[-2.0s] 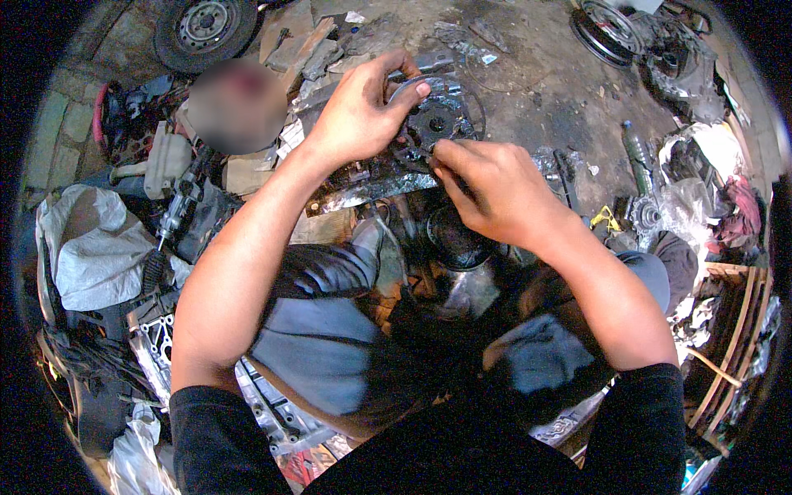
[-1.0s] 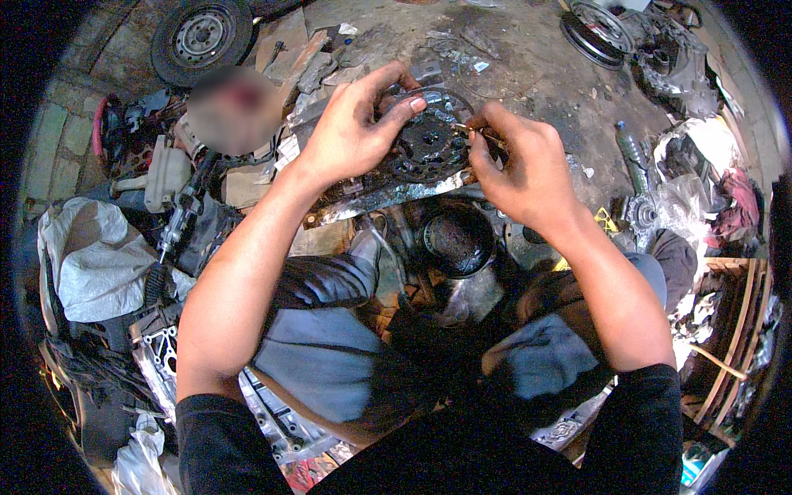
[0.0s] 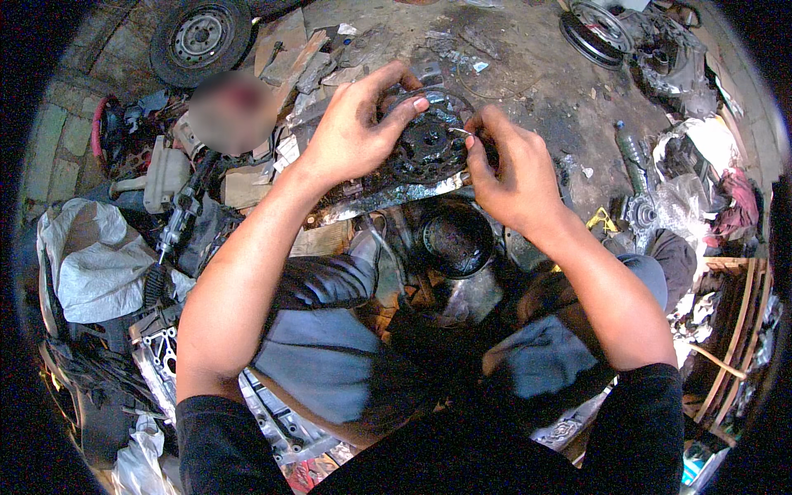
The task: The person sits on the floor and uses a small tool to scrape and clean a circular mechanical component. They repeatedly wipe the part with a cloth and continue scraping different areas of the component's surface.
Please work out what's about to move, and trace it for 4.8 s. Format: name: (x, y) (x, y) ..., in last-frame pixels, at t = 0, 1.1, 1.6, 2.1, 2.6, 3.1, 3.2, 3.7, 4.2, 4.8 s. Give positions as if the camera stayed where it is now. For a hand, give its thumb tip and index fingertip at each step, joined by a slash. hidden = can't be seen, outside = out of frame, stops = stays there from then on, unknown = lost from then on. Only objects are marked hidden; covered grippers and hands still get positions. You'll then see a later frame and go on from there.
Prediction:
round dark metal component: (429, 137) (428, 137) (427, 137) (428, 136) (428, 138) (429, 138) (430, 138) (417, 134) (425, 161) (440, 171)
small metal scraper blade: (464, 132) (468, 130) (491, 130) (479, 142) (472, 143) (474, 144) (472, 144) (503, 131) (487, 143) (483, 175)
left hand: (418, 108)/(408, 90) (422, 104)/(413, 89) (417, 109)/(407, 88) (420, 105)/(407, 92) (418, 105)/(410, 94) (426, 102)/(415, 89) (427, 101)/(417, 87) (411, 103)/(398, 88) (436, 121)/(432, 116) (454, 135)/(450, 125)
right hand: (477, 139)/(479, 132) (457, 135)/(462, 129) (476, 134)/(486, 130) (465, 143)/(477, 137) (450, 142)/(464, 144) (454, 144)/(462, 143) (452, 146)/(459, 144) (484, 131)/(494, 123) (501, 154)/(487, 138) (477, 178)/(478, 164)

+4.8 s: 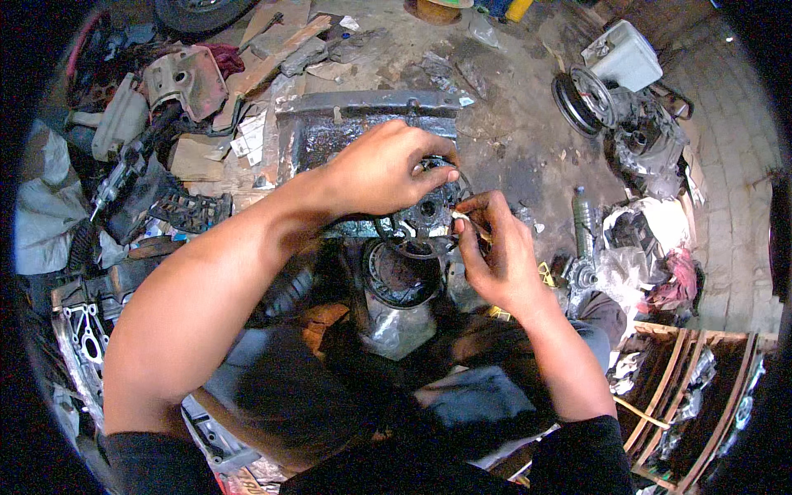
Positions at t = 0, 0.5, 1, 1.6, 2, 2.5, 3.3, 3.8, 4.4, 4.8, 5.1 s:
small metal scraper blade: (470, 224) (471, 234) (470, 237) (466, 235) (464, 248) (462, 254) (473, 245) (478, 236) (466, 240) (468, 239) (460, 234)
right hand: (463, 226)/(468, 212) (459, 236)/(464, 222) (452, 239)/(460, 234) (453, 239)/(458, 230) (451, 243)/(457, 237) (452, 241)/(459, 235) (461, 244)/(471, 242) (466, 235)/(466, 224) (457, 239)/(456, 232) stops

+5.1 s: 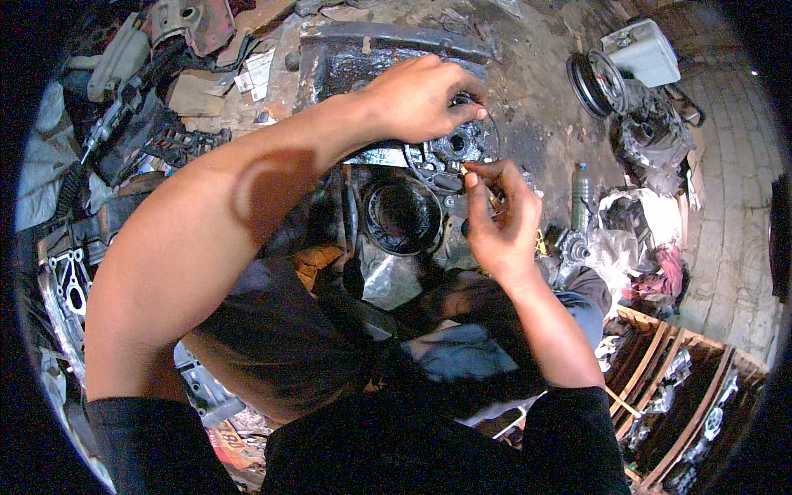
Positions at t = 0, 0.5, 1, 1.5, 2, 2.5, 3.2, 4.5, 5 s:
round dark metal component: (454, 144) (452, 143) (455, 145) (452, 146) (454, 145) (454, 145) (457, 145) (471, 111) (469, 109)
small metal scraper blade: (478, 178) (486, 166) (509, 152) (501, 160) (502, 168) (501, 169) (496, 162) (514, 118) (534, 116)
left hand: (482, 118)/(473, 102) (480, 116)/(472, 101) (480, 118)/(473, 104) (480, 117)/(474, 103) (482, 120)/(474, 104) (481, 118)/(473, 103) (482, 112)/(476, 100) (491, 75)/(484, 65) (477, 71)/(469, 62)
right hand: (472, 179)/(472, 174) (483, 165)/(476, 156) (509, 157)/(509, 146) (493, 155)/(495, 157) (489, 161)/(492, 165) (488, 163)/(487, 167) (478, 180)/(481, 168) (487, 142)/(495, 139) (510, 134)/(516, 132)

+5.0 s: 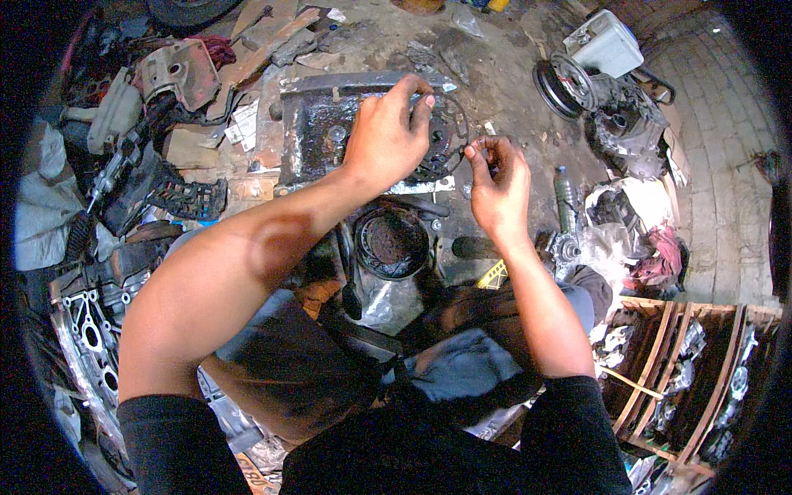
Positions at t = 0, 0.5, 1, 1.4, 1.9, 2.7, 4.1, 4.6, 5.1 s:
round dark metal component: (429, 136) (431, 137) (432, 137) (432, 137) (433, 137) (436, 137) (426, 158) stops
small metal scraper blade: (490, 131) (471, 145) (475, 143) (478, 141) (471, 147) (475, 132) hidden hidden hidden
left hand: (431, 102)/(424, 95) (432, 101)/(424, 94) (433, 100)/(425, 93) (428, 99)/(422, 92) (429, 98)/(423, 91) (433, 99)/(428, 92) (434, 122)/(422, 111) (430, 123)/(418, 112) (425, 122)/(417, 114)
right hand: (471, 152)/(477, 149) (458, 165)/(459, 151) (472, 151)/(480, 145) (463, 163)/(466, 148) (457, 169)/(461, 161) (464, 152)/(469, 143) (481, 172)/(486, 168) (457, 190)/(454, 185) (451, 190)/(451, 187)

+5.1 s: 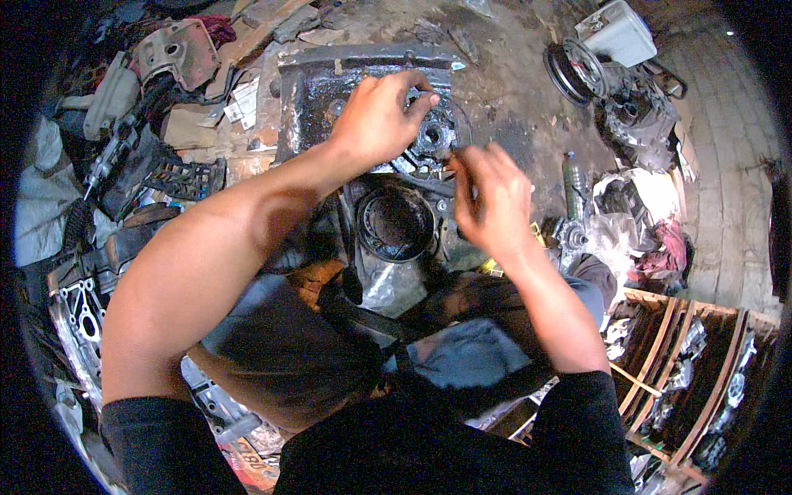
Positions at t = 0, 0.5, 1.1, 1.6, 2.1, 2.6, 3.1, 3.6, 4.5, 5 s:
right hand: (461, 170)/(462, 166) (471, 160)/(471, 161) (467, 167)/(470, 169) (461, 162)/(466, 165) (462, 149)/(470, 155) (467, 148)/(473, 153) (468, 139)/(478, 145) (465, 129)/(475, 136) (459, 137)/(466, 137) (454, 143)/(463, 150)

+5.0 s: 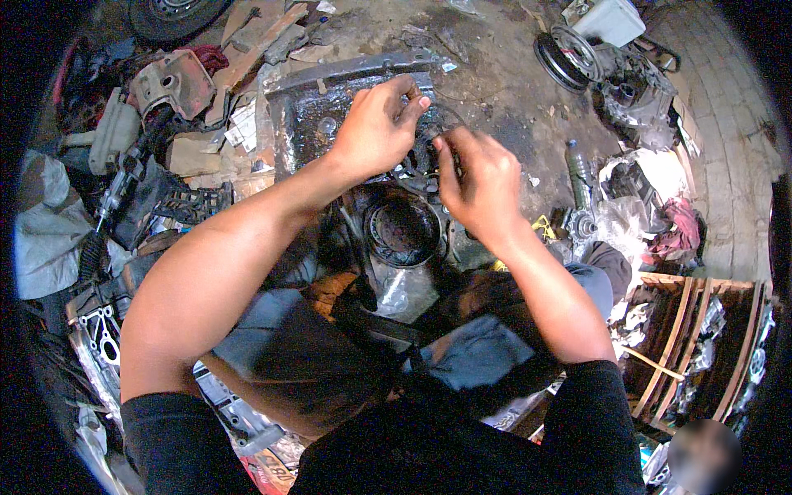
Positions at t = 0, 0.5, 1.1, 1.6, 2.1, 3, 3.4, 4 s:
right hand: (442, 147)/(451, 152) (434, 151)/(443, 154) (461, 140)/(466, 143) (444, 147)/(451, 152) (443, 153)/(451, 156) (437, 152)/(444, 157) (439, 150)/(445, 152) (434, 155)/(446, 162)

